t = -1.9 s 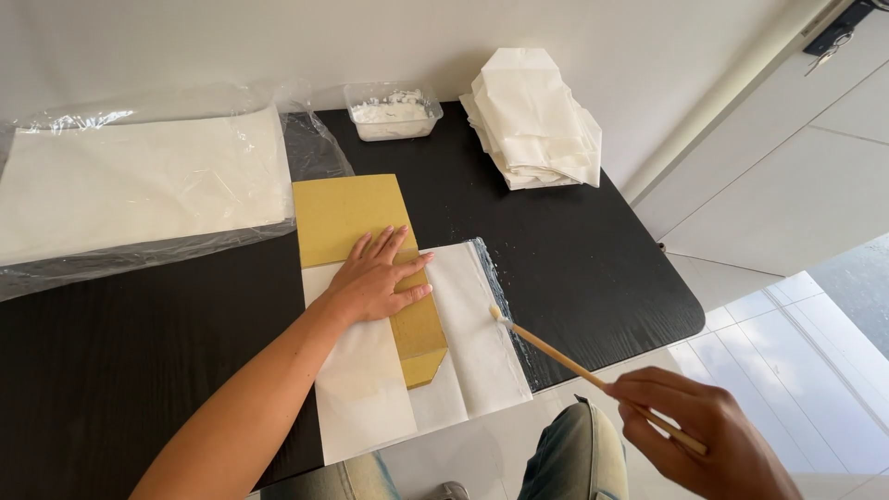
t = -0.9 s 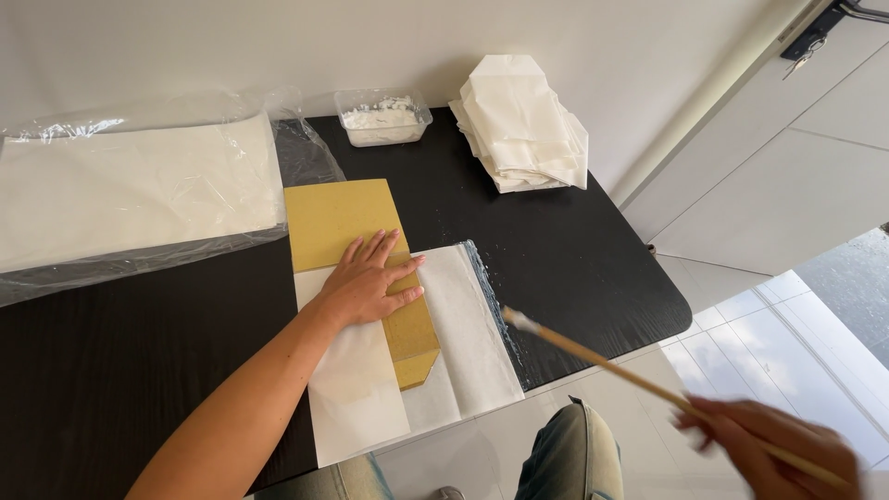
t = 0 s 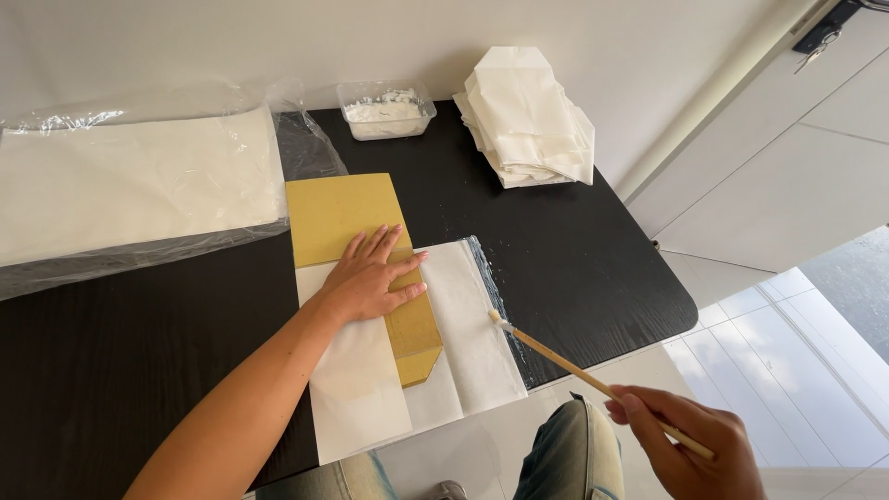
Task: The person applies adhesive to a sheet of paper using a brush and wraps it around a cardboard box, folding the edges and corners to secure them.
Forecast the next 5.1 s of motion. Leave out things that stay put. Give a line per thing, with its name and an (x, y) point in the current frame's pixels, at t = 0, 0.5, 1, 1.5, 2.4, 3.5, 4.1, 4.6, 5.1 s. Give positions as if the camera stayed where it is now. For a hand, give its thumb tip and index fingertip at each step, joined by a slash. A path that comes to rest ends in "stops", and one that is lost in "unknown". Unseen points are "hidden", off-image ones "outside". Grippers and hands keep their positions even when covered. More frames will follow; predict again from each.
wooden glue brush: (601, 385) (640, 453) (682, 414) (537, 289) (640, 438) (528, 166) (440, 119) stops
right hand: (628, 406)/(613, 394) (670, 481)/(660, 467) (726, 426)/(704, 415) (563, 307)/(552, 299) (670, 457)/(650, 449) (564, 164)/(551, 167) (460, 177)/(475, 175) (468, 438)/(461, 439) (458, 420)/(464, 429)

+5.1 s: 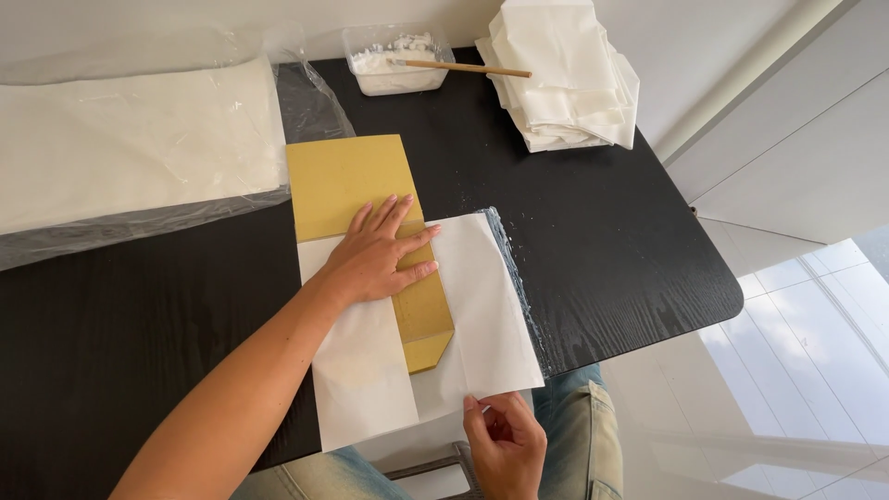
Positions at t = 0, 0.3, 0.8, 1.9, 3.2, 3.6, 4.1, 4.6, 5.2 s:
white paper sheet being folded: (414, 324) (412, 325) (417, 327) (418, 327) (391, 330) stops
left hand: (434, 265)/(438, 229) (434, 264)/(438, 230) (434, 264)/(438, 229) (395, 246)/(392, 208) (386, 368)/(365, 248) (383, 370)/(362, 249) (384, 370)/(363, 249) (382, 371)/(364, 249) (382, 366)/(370, 252)
right hand: (466, 401)/(472, 411) (466, 398)/(470, 410) (483, 373)/(482, 408) (592, 348)/(518, 308) (523, 265)/(467, 250) (466, 255)/(417, 253) (437, 270)/(440, 233) (398, 290)/(406, 242) (403, 300)/(403, 254)

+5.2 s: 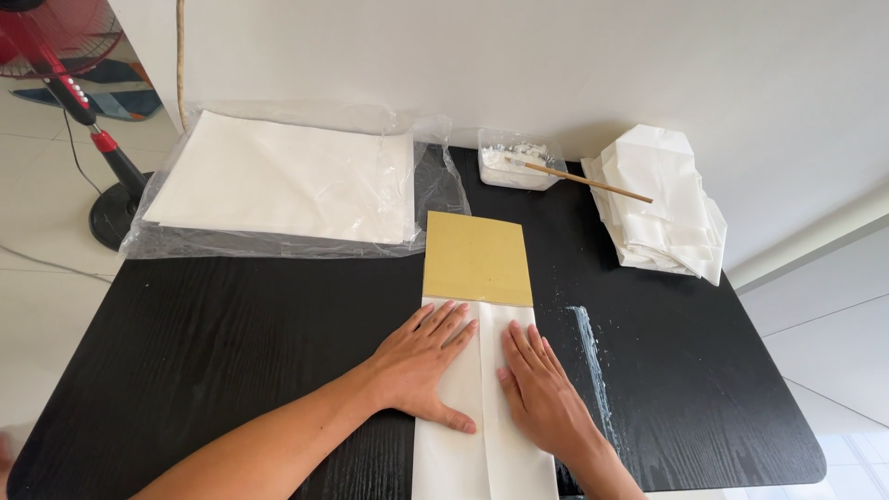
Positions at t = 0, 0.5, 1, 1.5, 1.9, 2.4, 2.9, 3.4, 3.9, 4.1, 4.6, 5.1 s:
white paper sheet being folded: (482, 399) (482, 396) (482, 396) (482, 396) (482, 396) (487, 400) (485, 394) (483, 387) (483, 374) stops
left hand: (475, 432)/(477, 320) (472, 434)/(489, 321) (473, 437)/(482, 319) (472, 436)/(470, 311) (471, 431)/(474, 310) (444, 458)/(444, 393) (422, 443)/(452, 406) (455, 398)/(469, 353) (467, 355)/(457, 337) (452, 360)/(473, 352) (470, 367)/(473, 341) (494, 456)/(477, 338)
right hand: (499, 373)/(503, 328) (489, 487)/(475, 454) (491, 411)/(483, 368) (487, 402)/(479, 356) outside/(492, 491) (518, 499)/(518, 441) (529, 473)/(519, 416) (521, 397)/(518, 365) (523, 389)/(525, 360) (516, 393)/(508, 374) (497, 399)/(503, 359) (494, 449)/(506, 362)

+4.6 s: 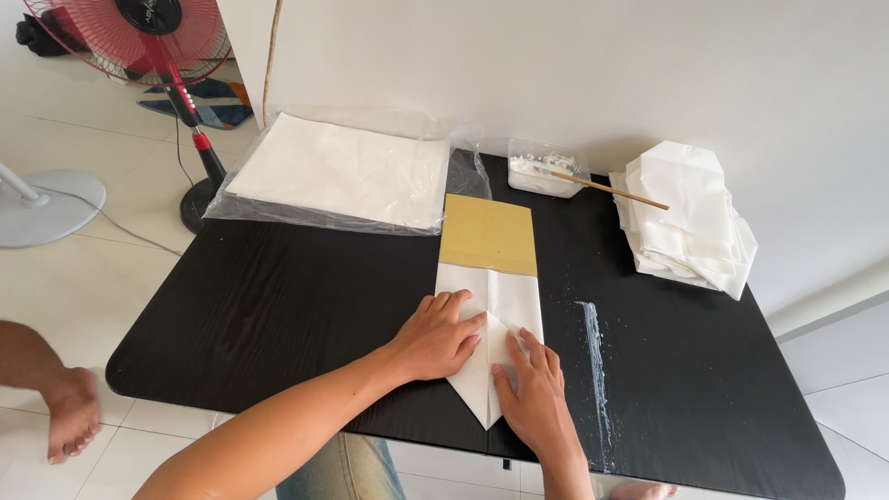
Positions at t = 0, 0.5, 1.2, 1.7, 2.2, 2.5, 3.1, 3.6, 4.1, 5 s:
left hand: (477, 338)/(483, 318) (486, 411)/(485, 312) (485, 437)/(485, 311) (486, 387)/(491, 329) (494, 395)/(487, 316) (490, 404)/(494, 316) (493, 386)/(468, 299) (467, 334)/(463, 331) (467, 338)/(469, 339) (462, 351)/(470, 353)
right hand: (497, 367)/(509, 337) (488, 408)/(509, 337) (484, 420)/(506, 337) (511, 376)/(510, 332) (497, 370)/(500, 330) (489, 361)/(497, 320) (509, 356)/(516, 323) (505, 346)/(510, 337) (509, 348)/(506, 341) (499, 341)/(509, 342)

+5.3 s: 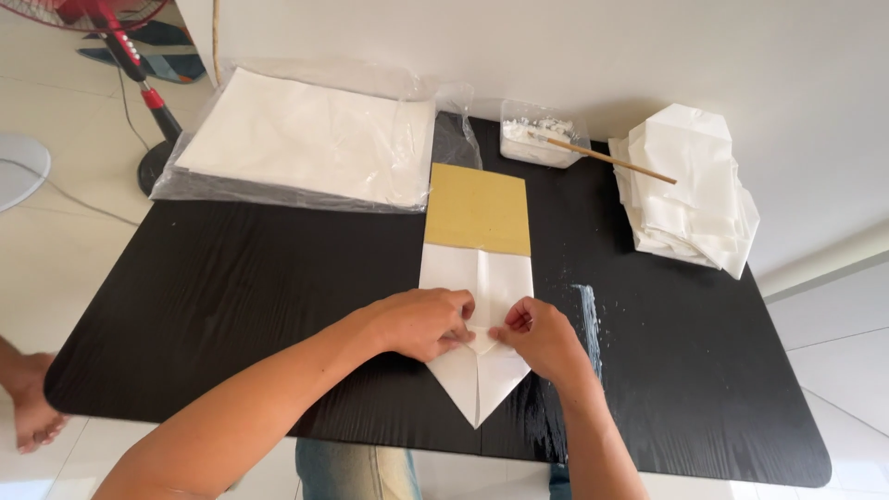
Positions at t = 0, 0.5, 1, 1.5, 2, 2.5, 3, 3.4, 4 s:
wooden glue brush: (603, 157) (603, 157) (603, 157) (608, 148) (646, 187) (624, 274) (634, 275) (621, 268) (618, 267)
left hand: (454, 347)/(463, 345) (467, 346)/(457, 351) (469, 352)/(479, 327) (474, 328)/(467, 327) (474, 326)/(463, 316) (474, 324)/(466, 314) (472, 321)/(465, 316) (470, 324)/(461, 317) (471, 325)/(457, 319)
right hand: (496, 338)/(506, 330) (474, 355)/(509, 333) (646, 182)/(641, 203) (656, 151)/(645, 151) (743, 186)/(707, 203) (702, 237)/(685, 245) (706, 239)/(691, 251) (693, 238)/(677, 247) (693, 233)/(677, 250)

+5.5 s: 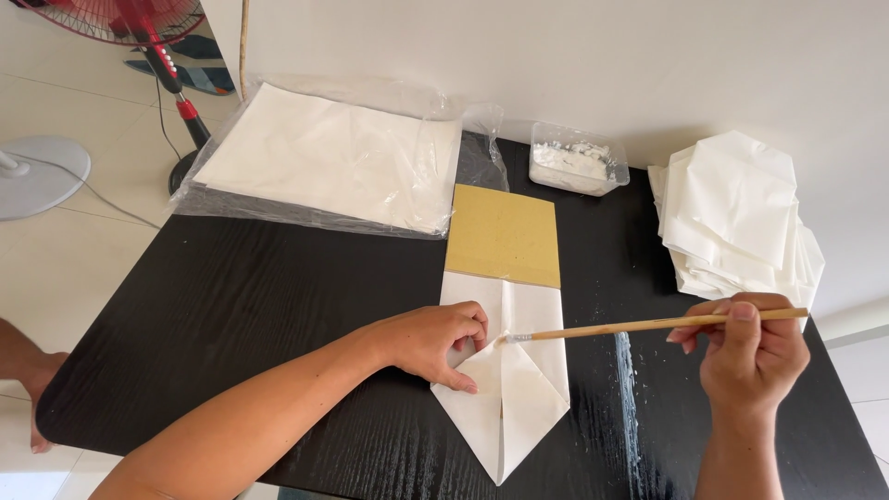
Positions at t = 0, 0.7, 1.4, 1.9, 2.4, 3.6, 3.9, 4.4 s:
wooden glue brush: (651, 325) (641, 330) (645, 332) (631, 336) (651, 336) (634, 334) (680, 336) (663, 325)
right hand: (744, 301)/(722, 317) (727, 294)/(697, 323) (736, 297)/(709, 322) (718, 301)/(691, 331) (746, 303)/(716, 331) (723, 300)/(696, 331) (786, 294)/(753, 329) (760, 288)/(734, 326)

